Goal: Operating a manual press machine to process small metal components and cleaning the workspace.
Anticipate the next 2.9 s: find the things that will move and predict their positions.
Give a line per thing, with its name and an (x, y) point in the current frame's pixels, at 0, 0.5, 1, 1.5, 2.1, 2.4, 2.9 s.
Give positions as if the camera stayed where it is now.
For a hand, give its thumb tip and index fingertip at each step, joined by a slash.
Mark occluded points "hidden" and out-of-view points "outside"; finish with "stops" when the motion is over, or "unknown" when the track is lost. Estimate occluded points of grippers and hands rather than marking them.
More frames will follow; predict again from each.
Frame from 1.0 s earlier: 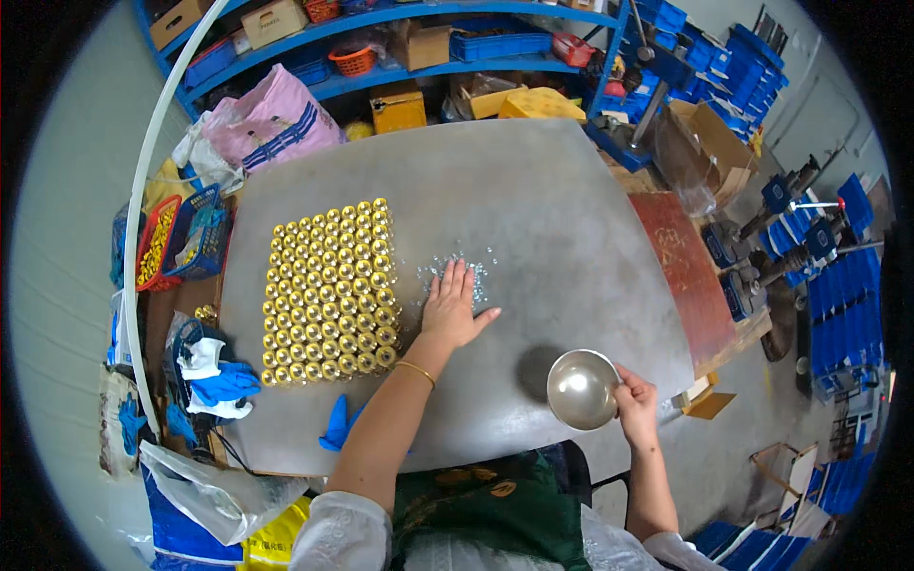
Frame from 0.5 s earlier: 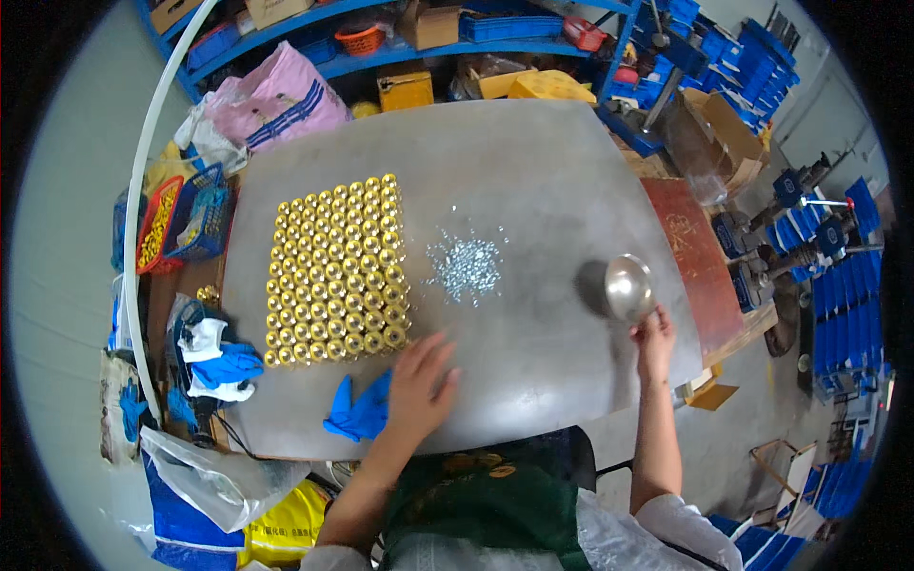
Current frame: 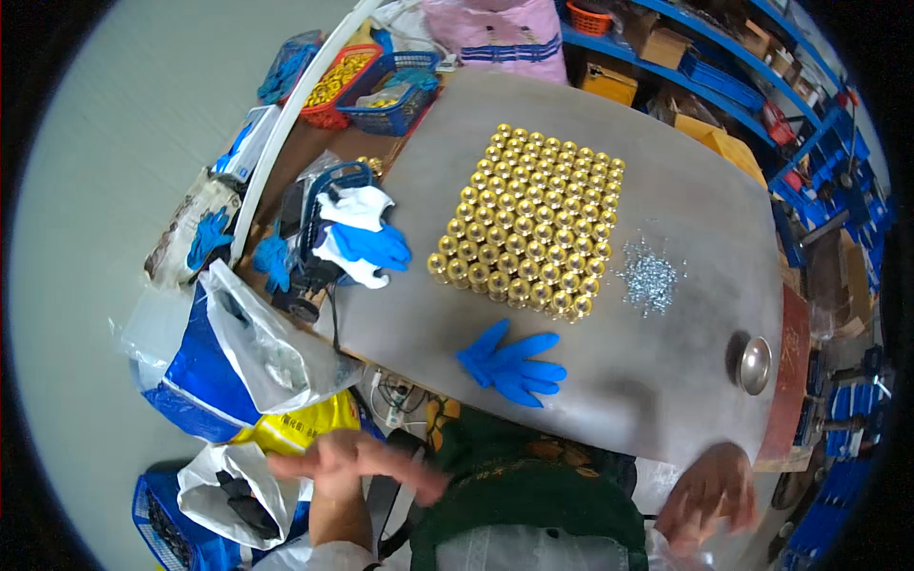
blue rubber glove: (508, 365) (508, 365) (508, 365) (508, 365) (508, 365) (509, 351) (487, 348)
left hand: (389, 437)/(430, 389) (377, 348)/(457, 286) (502, 385)/(535, 348) (537, 399)/(564, 370) (427, 334)/(421, 306) (459, 359)/(452, 346) (469, 366)/(476, 353)
right hand: (670, 446)/(668, 401) (610, 469)/(532, 494) (464, 437)/(468, 361) (501, 450)/(485, 371) (568, 369)/(570, 358) (486, 364)/(494, 350) (482, 381)/(488, 368)

